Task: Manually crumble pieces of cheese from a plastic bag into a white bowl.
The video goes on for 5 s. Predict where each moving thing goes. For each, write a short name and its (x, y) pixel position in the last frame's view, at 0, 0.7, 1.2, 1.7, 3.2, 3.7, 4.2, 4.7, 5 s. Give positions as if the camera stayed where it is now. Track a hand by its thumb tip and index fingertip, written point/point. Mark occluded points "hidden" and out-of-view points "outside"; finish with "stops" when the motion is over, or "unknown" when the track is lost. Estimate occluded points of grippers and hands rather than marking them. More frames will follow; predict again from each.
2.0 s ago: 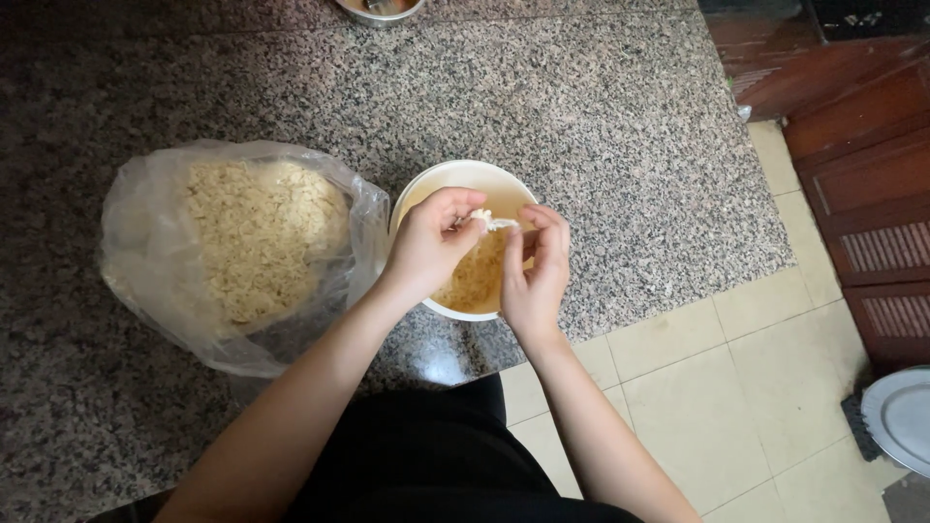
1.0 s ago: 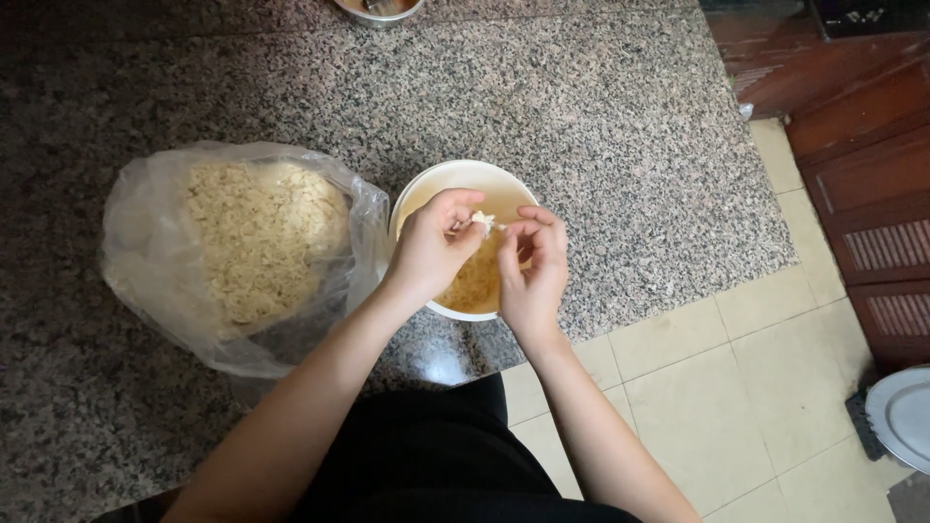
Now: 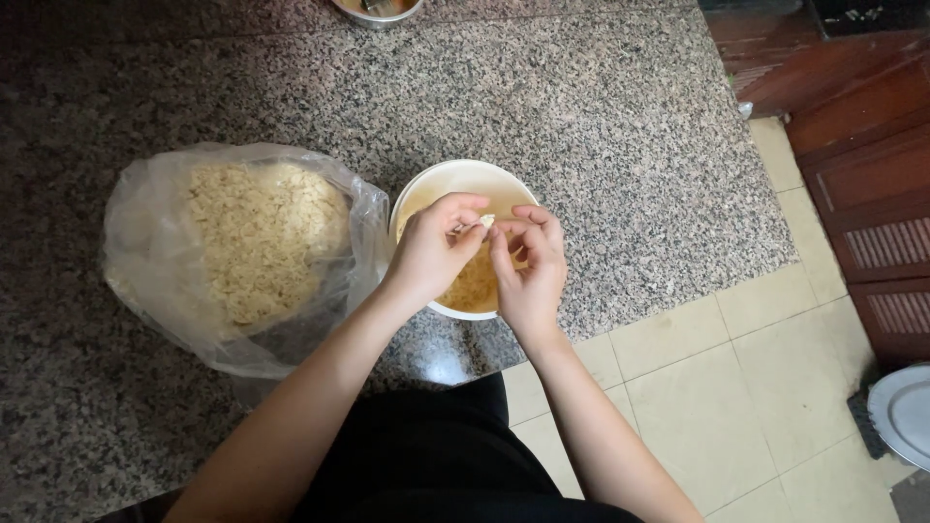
left hand: (481, 232)/(489, 206) (486, 232)/(489, 224) (470, 218)/(479, 211) (490, 232)/(486, 227) stops
right hand: (491, 231)/(494, 229) (493, 232)/(497, 231) (513, 226)/(509, 229) (493, 231)/(497, 230) (491, 230)/(490, 228) (511, 230)/(508, 234) (504, 229)/(501, 227) (494, 228)/(493, 221) (502, 227)/(497, 224)

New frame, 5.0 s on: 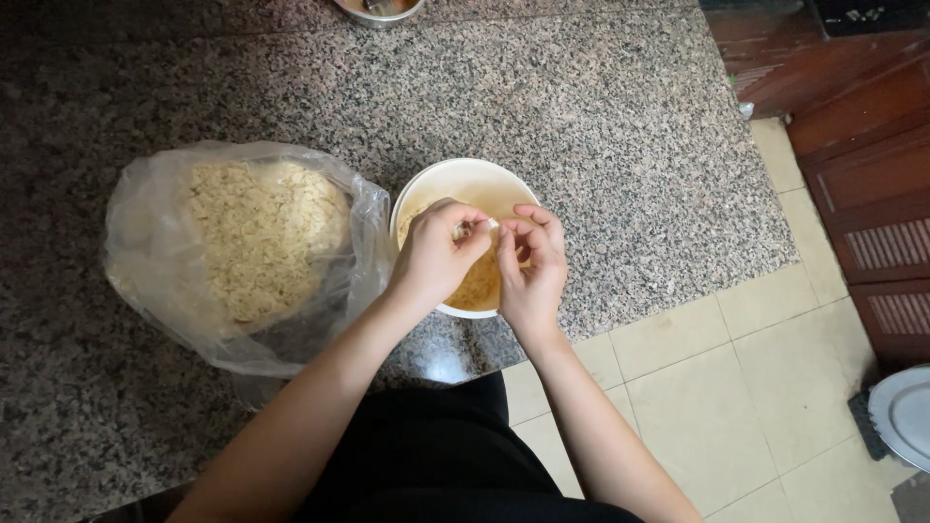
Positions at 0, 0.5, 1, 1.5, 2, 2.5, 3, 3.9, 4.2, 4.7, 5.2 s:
left hand: (489, 231)/(484, 225) (488, 228)/(486, 224) (482, 224)/(484, 223) (482, 235)/(494, 209) (480, 232)/(493, 210) (470, 218)/(487, 202) (473, 231)/(481, 191) (470, 225)/(474, 188) (471, 227)/(475, 189) (471, 224)/(475, 189) (487, 228)/(484, 223)
right hand: (503, 227)/(498, 224) (496, 227)/(502, 221) (519, 226)/(507, 233) (492, 230)/(495, 228) (499, 233)/(498, 232) (485, 231)/(496, 231) (487, 235)/(495, 223) (495, 235)/(498, 233) (484, 236)/(492, 236) (506, 230)/(506, 230) (501, 224)/(500, 220)

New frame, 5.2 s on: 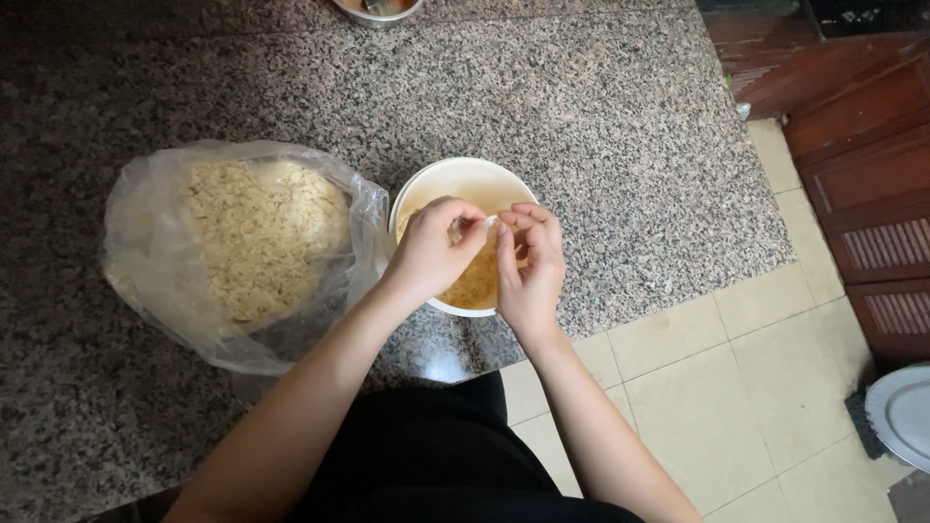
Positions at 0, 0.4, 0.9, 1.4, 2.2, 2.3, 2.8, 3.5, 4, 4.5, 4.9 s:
clump of pale shredded cheese: (491, 219) (492, 225) (480, 215) (466, 220) (488, 223) (491, 224) stops
left hand: (487, 228)/(484, 223) (486, 230)/(483, 228) (473, 219)/(482, 209) (453, 222)/(472, 182) (482, 229)/(485, 201) (485, 228)/(487, 216) (487, 227)/(482, 221) (485, 232)/(483, 222) (489, 229)/(481, 218) (487, 230)/(485, 225) (488, 232)/(489, 223)

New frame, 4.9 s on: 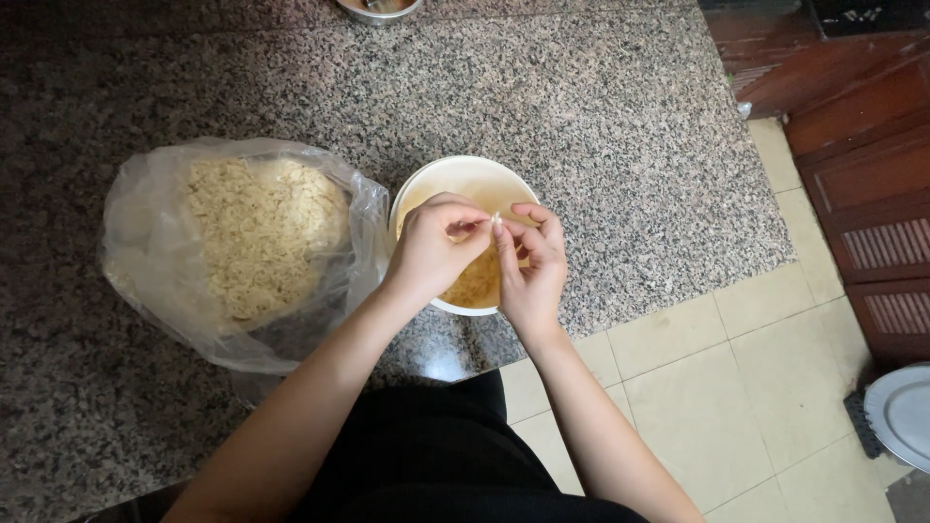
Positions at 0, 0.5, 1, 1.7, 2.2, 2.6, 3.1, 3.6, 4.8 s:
left hand: (488, 231)/(489, 222) (484, 234)/(484, 225) (480, 228)/(480, 219) (486, 228)/(487, 222) (484, 228)/(486, 222) (483, 231)/(481, 226) (483, 229)/(485, 222) (483, 232)/(484, 226) (463, 214)/(474, 202)
right hand: (496, 225)/(491, 223) (494, 226)/(492, 230) (515, 220)/(508, 226) (494, 225)/(497, 222) (492, 226)/(492, 223) (493, 227)/(492, 228) (494, 226)/(493, 225) (493, 228)/(492, 227) (513, 221)/(513, 219)

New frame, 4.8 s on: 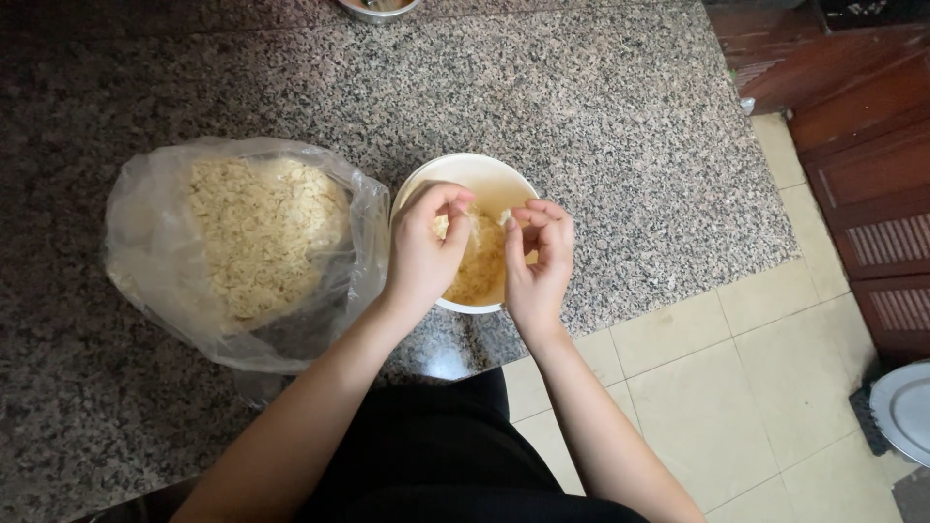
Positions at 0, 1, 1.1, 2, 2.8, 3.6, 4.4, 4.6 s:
handful of pale shredded cheese: hidden hidden hidden hidden (437, 214) (479, 233) (278, 202) (343, 220)
left hand: (461, 212)/(471, 200) (346, 207)/(352, 180) (287, 204)/(286, 188) (287, 209)/(279, 199) (436, 193)/(442, 183) (482, 210)/(486, 204) (301, 207)/(294, 188) (369, 206)/(377, 197)
right hand: (511, 219)/(511, 216) (501, 228)/(496, 228) (499, 227)/(495, 240) (499, 227)/(495, 241) (504, 218)/(494, 217) stops

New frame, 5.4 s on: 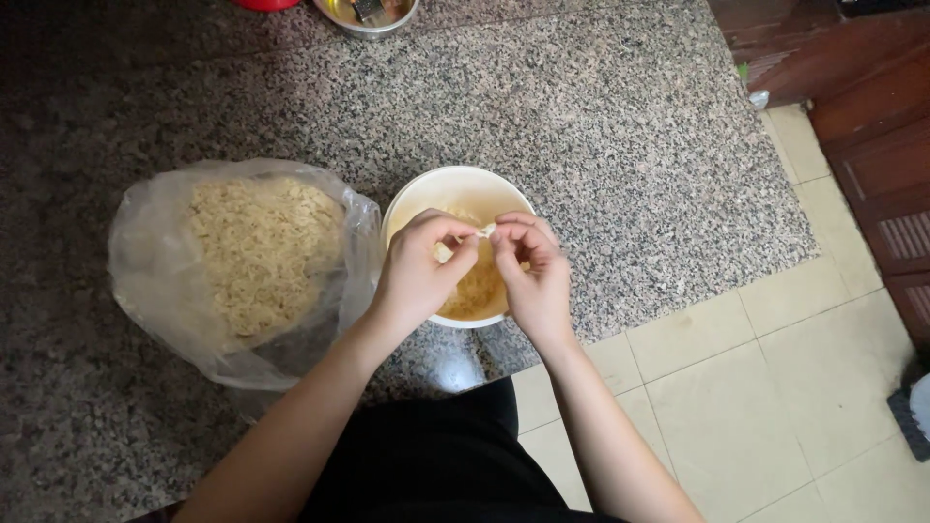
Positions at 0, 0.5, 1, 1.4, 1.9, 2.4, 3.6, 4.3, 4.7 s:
handful of pale shredded cheese: (484, 231) (481, 231) (488, 234) (487, 226) (487, 216) (510, 228) hidden hidden hidden
small piece of pale cheese: hidden hidden hidden hidden hidden hidden hidden (348, 234) (477, 214)
left hand: (475, 244)/(474, 237) (471, 241)/(470, 237) (466, 244)/(469, 243) (466, 240)/(462, 244) (485, 225)/(478, 225) (506, 231)/(482, 241) (278, 253)/(278, 262) (337, 234)/(340, 219) (467, 216)/(466, 206)
right hand: (493, 238)/(489, 237) (485, 238)/(485, 236) (502, 240)/(499, 242) (492, 242)/(494, 231) (496, 236)/(495, 244) (517, 246)/(518, 246) (482, 258)/(484, 264) (470, 260)/(468, 260) (484, 221)/(482, 213)

